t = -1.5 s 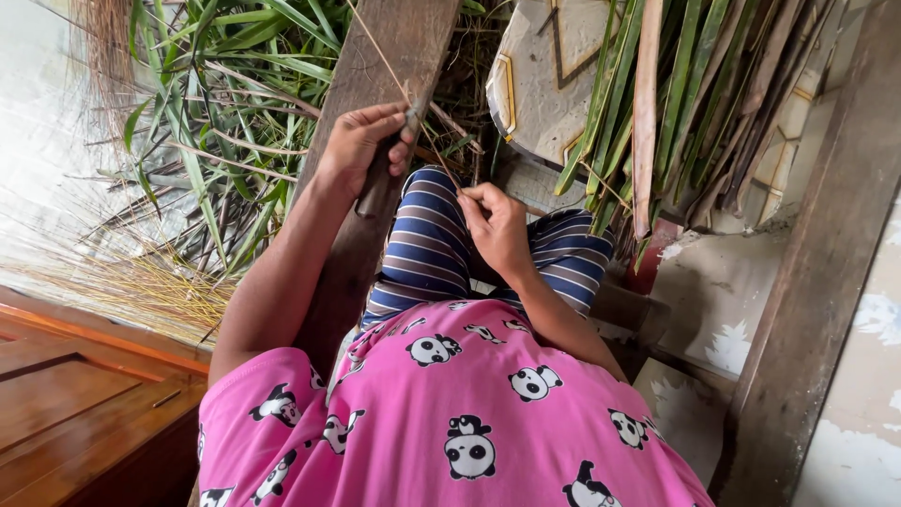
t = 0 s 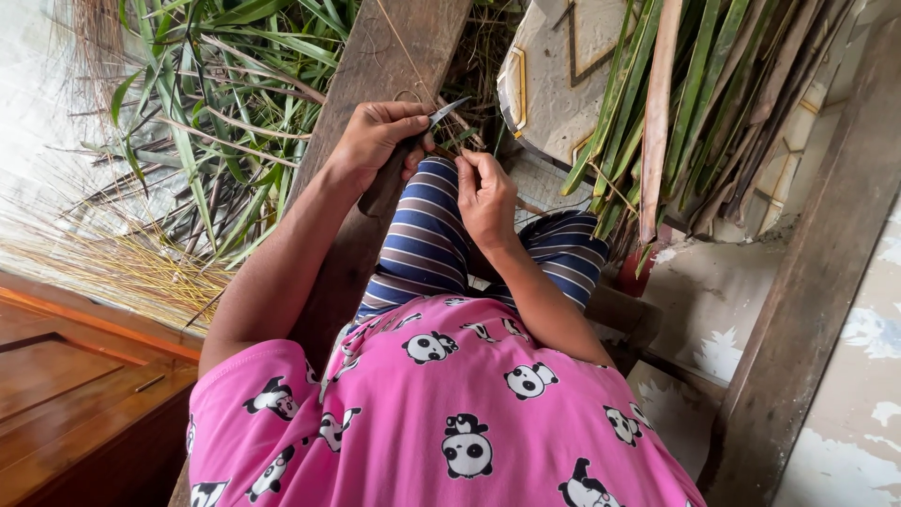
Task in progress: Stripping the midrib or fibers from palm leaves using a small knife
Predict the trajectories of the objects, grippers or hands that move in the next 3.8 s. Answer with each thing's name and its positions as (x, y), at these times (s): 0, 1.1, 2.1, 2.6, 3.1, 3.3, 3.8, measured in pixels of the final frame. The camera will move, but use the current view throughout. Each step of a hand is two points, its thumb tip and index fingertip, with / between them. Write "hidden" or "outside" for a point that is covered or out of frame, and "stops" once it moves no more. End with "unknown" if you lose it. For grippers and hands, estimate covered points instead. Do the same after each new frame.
small knife with wooden handle: (412, 144) (404, 139) (384, 117) (400, 137) (385, 125) (381, 108) (401, 129)
thin palm leaf midrib: (427, 94) (422, 81) (423, 90) (427, 78) (414, 80) (424, 87) (426, 71)
left hand: (428, 122)/(435, 106) (424, 116)/(428, 120) (393, 85)/(404, 65) (426, 112)/(434, 112) (405, 88)/(416, 76) (388, 72)/(395, 51) (428, 101)/(428, 115)
right hand: (460, 157)/(462, 155) (469, 149)/(471, 144) (483, 187)/(481, 188) (454, 138)/(451, 144) (463, 175)/(458, 176) (480, 186)/(475, 187) (459, 137)/(456, 142)

